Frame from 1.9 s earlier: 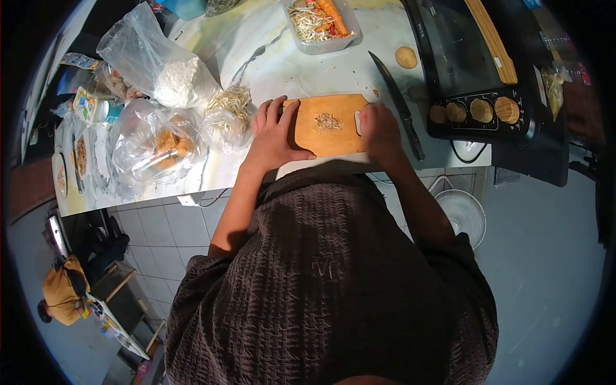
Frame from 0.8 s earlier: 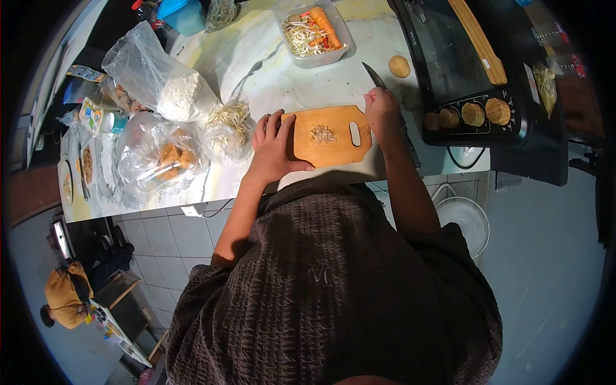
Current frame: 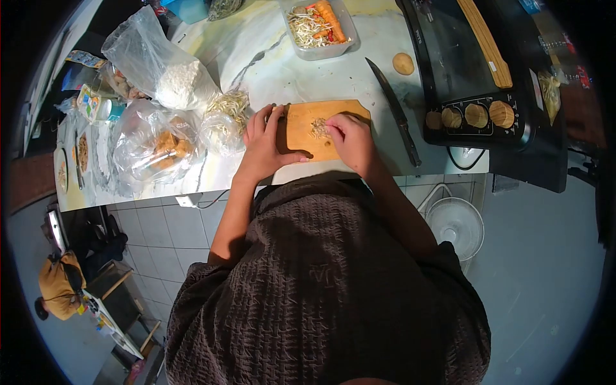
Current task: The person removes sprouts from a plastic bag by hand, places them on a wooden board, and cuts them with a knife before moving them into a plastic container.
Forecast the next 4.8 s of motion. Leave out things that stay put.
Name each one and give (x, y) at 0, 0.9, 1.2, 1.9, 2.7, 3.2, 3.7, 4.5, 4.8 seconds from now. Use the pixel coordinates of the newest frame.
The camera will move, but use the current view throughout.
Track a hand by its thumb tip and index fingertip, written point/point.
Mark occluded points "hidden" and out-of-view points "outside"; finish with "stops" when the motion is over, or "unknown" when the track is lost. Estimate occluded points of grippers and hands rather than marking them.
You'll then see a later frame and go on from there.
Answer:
left hand: (304, 157)/(282, 104) (297, 157)/(275, 116) (299, 153)/(281, 112) (299, 151)/(284, 110) (303, 162)/(289, 111) (302, 161)/(287, 113) (305, 158)/(291, 107) stops
right hand: (330, 123)/(331, 119) (337, 64)/(337, 59) (354, 45)/(356, 34) (378, 87)/(381, 89) (365, 89)/(371, 86) (370, 91)/(374, 91) (337, 121)/(339, 117) (372, 103)/(375, 99) (369, 100)/(372, 99)

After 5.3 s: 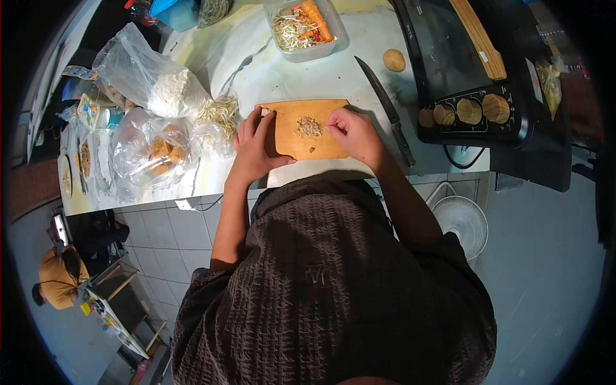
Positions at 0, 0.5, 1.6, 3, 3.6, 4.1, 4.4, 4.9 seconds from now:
black kitchen knife: (389, 108) (389, 108) (389, 108) (392, 109) (399, 104) (393, 83) (390, 78) (395, 105)
left hand: (291, 161)/(272, 111) (309, 115)/(302, 97) (337, 87)/(330, 85) (311, 130)/(302, 128) (329, 120)/(321, 115) (303, 123)/(294, 121) (290, 124)/(284, 121) (285, 120)/(278, 117)
right hand: (329, 123)/(333, 119) (356, 96)/(358, 95) (364, 102)/(364, 101) (396, 136)/(400, 129) (382, 106)/(387, 101) (375, 83)/(377, 82) (372, 82)/(375, 81) (361, 80)/(364, 79)

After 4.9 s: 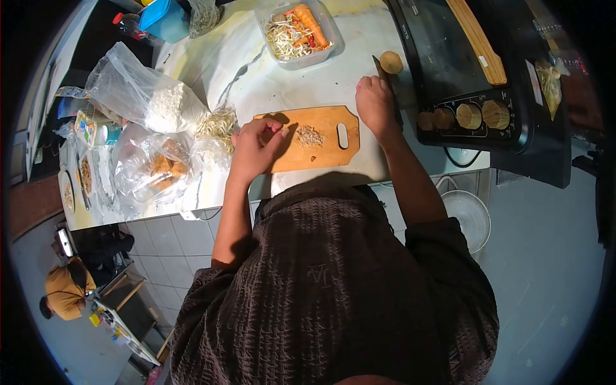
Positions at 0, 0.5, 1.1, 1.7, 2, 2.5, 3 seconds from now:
left hand: (284, 131)/(278, 128) (283, 134)/(277, 131) (282, 136)/(275, 132) (276, 136)/(269, 133) (274, 140)/(267, 138) (276, 146)/(271, 142) (276, 147)/(270, 141)
right hand: (358, 84)/(361, 84) (317, 137)/(319, 138) (369, 119)/(374, 118) (353, 117)/(359, 115) (338, 118)/(342, 111) (351, 93)/(357, 91) (349, 123)/(352, 116)

